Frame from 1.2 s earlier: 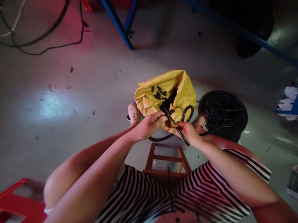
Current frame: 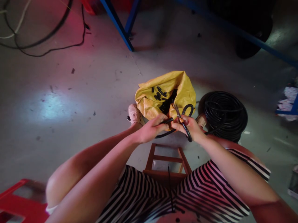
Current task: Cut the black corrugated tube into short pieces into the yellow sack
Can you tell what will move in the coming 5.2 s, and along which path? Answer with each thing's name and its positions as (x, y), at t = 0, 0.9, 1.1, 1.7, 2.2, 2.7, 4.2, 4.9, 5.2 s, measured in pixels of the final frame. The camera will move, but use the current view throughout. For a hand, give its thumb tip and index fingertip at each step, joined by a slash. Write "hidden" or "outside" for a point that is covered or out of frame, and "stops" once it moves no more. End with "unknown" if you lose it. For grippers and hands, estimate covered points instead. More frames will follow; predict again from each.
black-handled scissors: (182, 120) (180, 122) (180, 123) (179, 123) stops
black corrugated tube: (168, 121) (168, 112) (168, 111) (169, 113) (168, 113) (167, 115) (167, 118) (166, 117) (167, 119)
left hand: (171, 125)/(167, 126) (167, 116)/(163, 122) (166, 115)/(163, 122) (167, 117)/(164, 123) (167, 117)/(163, 124) (167, 119)/(161, 125) (166, 120)/(168, 120) stops
right hand: (170, 126)/(175, 126) (170, 128)/(176, 128) (170, 129)/(176, 128) (170, 130)/(176, 129) stops

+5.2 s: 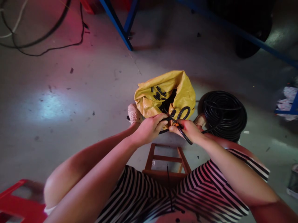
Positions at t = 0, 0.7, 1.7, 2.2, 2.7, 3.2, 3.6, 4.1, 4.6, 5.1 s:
black-handled scissors: (177, 124) (186, 113) (207, 107) (182, 123) (181, 129) (181, 129) (180, 129) (181, 127) stops
black corrugated tube: (166, 119) (167, 123) (177, 106) (169, 105) (170, 113) (171, 116) (171, 116) (172, 114) (170, 117) (172, 122)
left hand: (166, 121)/(169, 120) (173, 129)/(169, 128) (173, 111)/(169, 117) (165, 110)/(166, 110) (168, 116)/(166, 118) (169, 119)/(169, 121) (172, 120)/(169, 122) (174, 117)/(170, 122) (173, 119)/(171, 123) (175, 124)/(173, 127)
right hand: (168, 129)/(175, 130) (175, 120)/(180, 122) (196, 104)/(192, 111) (174, 134)/(179, 132) (171, 137)/(177, 135) (171, 136)/(176, 135) (172, 136)/(177, 136) (171, 135)/(179, 134) (171, 132)/(175, 131) (169, 137)/(173, 129)

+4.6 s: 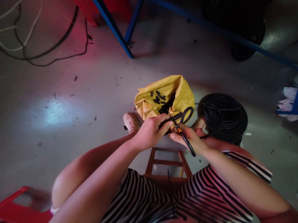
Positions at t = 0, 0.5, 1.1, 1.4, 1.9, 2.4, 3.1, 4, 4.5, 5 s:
black-handled scissors: (179, 128) (179, 130) (178, 131) (178, 129) (177, 128) (178, 126) (186, 120) (180, 127) stops
black corrugated tube: (169, 120) (170, 125) (167, 122) (166, 120) (166, 120) (164, 121) (165, 109) (169, 116) (169, 116) (169, 121)
left hand: (171, 122)/(169, 126) (173, 127)/(171, 130) (169, 124)/(167, 129) (168, 123)/(166, 128) (168, 122)/(165, 127) (169, 124)/(166, 126) (163, 114)/(163, 117) (167, 119)/(167, 122) (167, 119)/(166, 122) (170, 124)/(170, 126)
right hand: (170, 135)/(174, 134) (168, 140)/(172, 133) (168, 139)/(173, 137) (168, 137)/(179, 137) (167, 135)/(174, 135) (169, 132)/(178, 133) (176, 124)/(182, 126) (171, 135)/(176, 133) (170, 135)/(176, 132) (171, 134)/(173, 133)

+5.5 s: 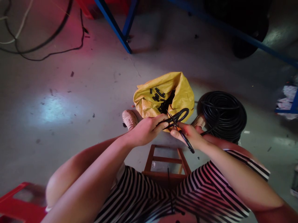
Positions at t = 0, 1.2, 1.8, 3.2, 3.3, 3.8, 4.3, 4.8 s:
black corrugated tube: (168, 121) (167, 119) (167, 129) (167, 115) (167, 115) (167, 123) (165, 121) (167, 126)
left hand: (167, 123)/(167, 125) (167, 122)/(166, 125) (171, 133)/(168, 129) (167, 118)/(160, 125) (167, 119)/(161, 125) (169, 126)/(165, 131) (166, 125)/(162, 130) (167, 130)/(164, 133)

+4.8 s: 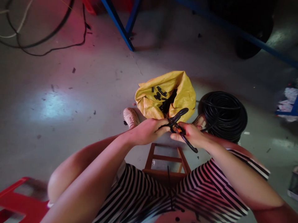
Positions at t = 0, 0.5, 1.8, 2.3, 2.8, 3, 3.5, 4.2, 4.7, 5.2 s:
black-handled scissors: (178, 129) (178, 124) (179, 126) (181, 123) (191, 112) (183, 118) (177, 123) (177, 123) (177, 123) (178, 126)
black corrugated tube: (169, 125) (169, 117) hidden (169, 120) (174, 121) (168, 108) (168, 113) (168, 113) (169, 113) (170, 119)
left hand: (169, 129)/(166, 131) (169, 120)/(163, 125) unknown
right hand: (169, 138)/(178, 134) (170, 131)/(177, 132) (172, 135)/(180, 131) (172, 131)/(181, 129) (180, 115)/(184, 118) (174, 122)/(180, 124) (169, 131)/(175, 129) stops

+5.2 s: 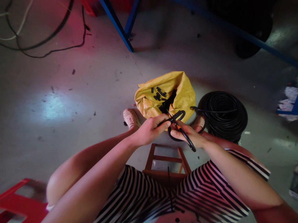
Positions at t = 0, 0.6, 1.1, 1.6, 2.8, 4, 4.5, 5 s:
black-handled scissors: (178, 126) (178, 125) (178, 127) (176, 124) (184, 125) (183, 119) (179, 126) (179, 126)
black corrugated tube: (169, 120) (168, 115) (170, 121) (168, 116) (168, 117) (167, 112) (169, 115) (169, 116)
left hand: (171, 122)/(170, 126) (167, 117)/(164, 123) (171, 123)/(169, 128) (168, 119)/(165, 124) (168, 118)/(163, 127) (166, 113)/(158, 124) (169, 117)/(161, 125) (170, 118)/(163, 126)
right hand: (169, 133)/(173, 131) (169, 132)/(179, 133) (169, 133)/(176, 131) (169, 131)/(179, 133) (173, 134)/(178, 129) (175, 126)/(180, 126) (170, 133)/(176, 130) (170, 134)/(173, 130)

